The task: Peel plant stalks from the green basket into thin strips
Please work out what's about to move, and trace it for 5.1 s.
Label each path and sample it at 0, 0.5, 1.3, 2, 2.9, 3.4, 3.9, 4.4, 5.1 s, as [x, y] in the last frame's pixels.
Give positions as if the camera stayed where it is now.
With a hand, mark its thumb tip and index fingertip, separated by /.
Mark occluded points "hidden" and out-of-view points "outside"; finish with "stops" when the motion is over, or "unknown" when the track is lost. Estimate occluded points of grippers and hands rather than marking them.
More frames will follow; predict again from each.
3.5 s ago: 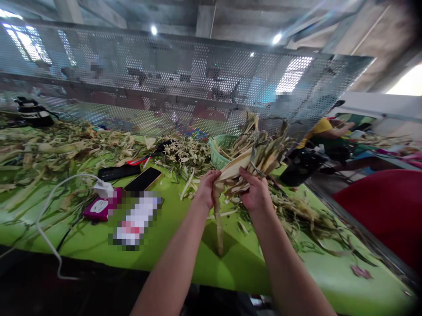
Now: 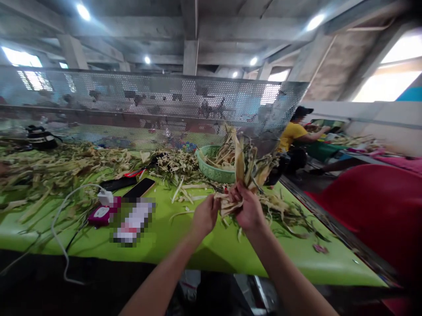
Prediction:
bundle of dried plant husks: [244, 180] [253, 181] [213, 204] stops
long pale stalk with husk leaves: hidden [216, 195] [198, 167] [218, 168] [220, 177] [220, 181] [223, 186] [221, 193] [222, 198]
left hand: [221, 198]/[219, 206] [216, 195]/[214, 199] [189, 183]/[189, 182] [206, 184]/[202, 181] [199, 177]/[198, 181] [205, 186]/[203, 189] [208, 203]/[209, 212] [207, 201]/[206, 211] [213, 214]/[207, 215]
right hand: [237, 182]/[241, 192] [241, 182]/[242, 183] [218, 178]/[225, 169] [208, 178]/[210, 176] [219, 177]/[216, 178] [225, 172]/[220, 178] [223, 180]/[217, 187] [222, 190]/[221, 202] [228, 188]/[232, 202]

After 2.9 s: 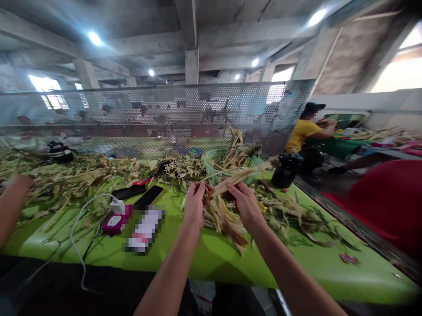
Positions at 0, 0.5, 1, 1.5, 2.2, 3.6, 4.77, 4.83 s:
long pale stalk with husk leaves: [228, 183] [227, 187] [231, 191] [229, 199] [230, 204] [238, 206] [213, 183] [212, 179]
scissors with red and yellow handles: [247, 205] [247, 205] [247, 205] [247, 205] [247, 205] [247, 205] [259, 200] [262, 202]
left hand: [205, 183]/[205, 187] [212, 192]/[210, 195] [217, 210]/[218, 219] [215, 208]/[215, 218] [222, 221]/[216, 223] [210, 200]/[209, 205] [201, 194]/[198, 194] [202, 190]/[199, 189]
right hand: [226, 182]/[223, 184] [232, 178]/[227, 184] [230, 186]/[225, 193] [230, 196]/[230, 209] [236, 194]/[242, 209] [241, 203]/[241, 220] [255, 207]/[249, 196] [256, 207]/[252, 197]

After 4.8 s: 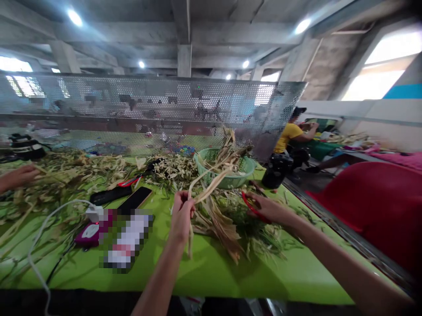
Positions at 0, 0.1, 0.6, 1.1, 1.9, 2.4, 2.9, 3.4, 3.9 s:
long pale stalk with husk leaves: [208, 188] [207, 183] [209, 184] [214, 185] [220, 186] [221, 186] [218, 189] [220, 189] [222, 192]
scissors with red and yellow handles: [254, 205] [257, 206] [270, 230] [252, 233] [250, 230] [252, 230] [252, 233] [249, 229] hidden
left hand: [194, 199]/[190, 198] [195, 194]/[191, 194] [199, 196]/[195, 190] [205, 200]/[197, 197] [206, 204]/[207, 204] [210, 206]/[213, 208] [203, 200]/[203, 209] [210, 204]/[209, 212] [172, 186]/[177, 195]
right hand: [249, 210]/[243, 199] [250, 211]/[245, 200] [257, 229]/[246, 210] [235, 226]/[226, 230] [232, 224]/[226, 226] [231, 225]/[230, 231] [238, 229]/[227, 223] [230, 223]/[229, 227] unknown

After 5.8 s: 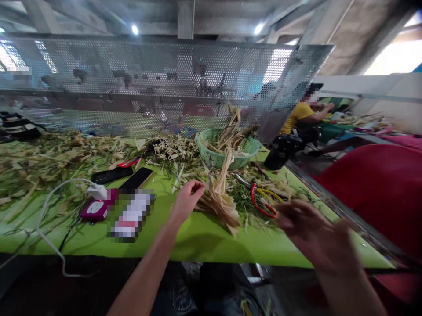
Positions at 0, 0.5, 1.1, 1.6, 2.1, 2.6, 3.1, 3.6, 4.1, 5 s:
bundle of dried plant husks: [219, 204] [216, 202] [203, 196] [206, 189] [195, 202] [222, 176] [191, 156] [208, 165] [224, 187] [202, 163]
left hand: [205, 188]/[205, 188] [209, 205]/[212, 198] [179, 182]/[181, 180] [174, 181]/[174, 178] [172, 181]/[173, 178] [194, 180]/[193, 178] [206, 157]/[206, 164] [222, 177]/[212, 184] [239, 197]/[233, 199] [206, 164]/[208, 172]

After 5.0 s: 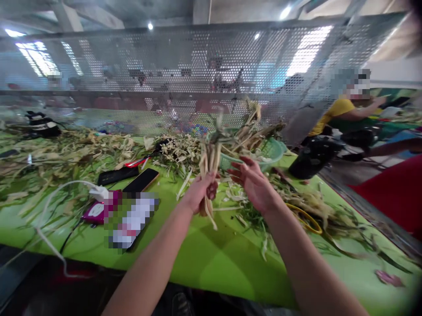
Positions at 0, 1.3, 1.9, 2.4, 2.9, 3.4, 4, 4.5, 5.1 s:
bundle of dried plant husks: [210, 171] [192, 166] [222, 158] [230, 167] [221, 162] [241, 148] [264, 132] stops
pale tapered husk piece: hidden hidden hidden hidden hidden hidden [245, 137] [246, 134] [252, 132]
left hand: [215, 172]/[217, 180] [206, 169]/[201, 167] unknown
right hand: [243, 164]/[236, 161] [213, 185]/[217, 191] [213, 183]/[211, 169] [213, 179]/[216, 175] [204, 170]/[210, 174] unknown

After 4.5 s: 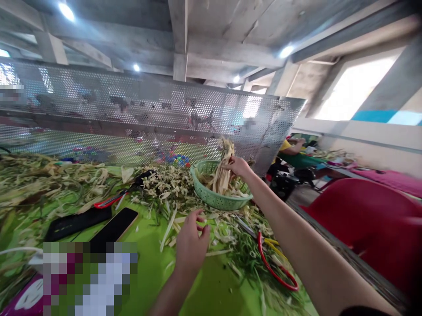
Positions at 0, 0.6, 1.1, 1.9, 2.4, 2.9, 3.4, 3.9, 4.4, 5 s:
pale tapered husk piece: [226, 169] [233, 171] [218, 198] [212, 196] [212, 206] [208, 202] [221, 190] [217, 201] [217, 202] [215, 205]
thin pale husk strip: hidden hidden hidden hidden hidden hidden [189, 202] [202, 202] [202, 203] [199, 200]
left hand: [208, 224]/[203, 211] [207, 217]/[206, 215] [213, 225]/[212, 229] [207, 218]/[203, 220] [210, 222]/[208, 225] [209, 224]/[205, 225] [189, 211]/[186, 213] [212, 223]/[209, 224] [216, 224]/[207, 225] [205, 217]/[206, 224]
right hand: [220, 168]/[225, 167] [228, 167]/[232, 172] [210, 194]/[207, 189] [203, 217]/[209, 219] [213, 218]/[214, 223] [210, 220]/[211, 223] [225, 208]/[223, 209] [210, 220]/[215, 220] [212, 219]/[216, 223] [214, 219]/[213, 222]

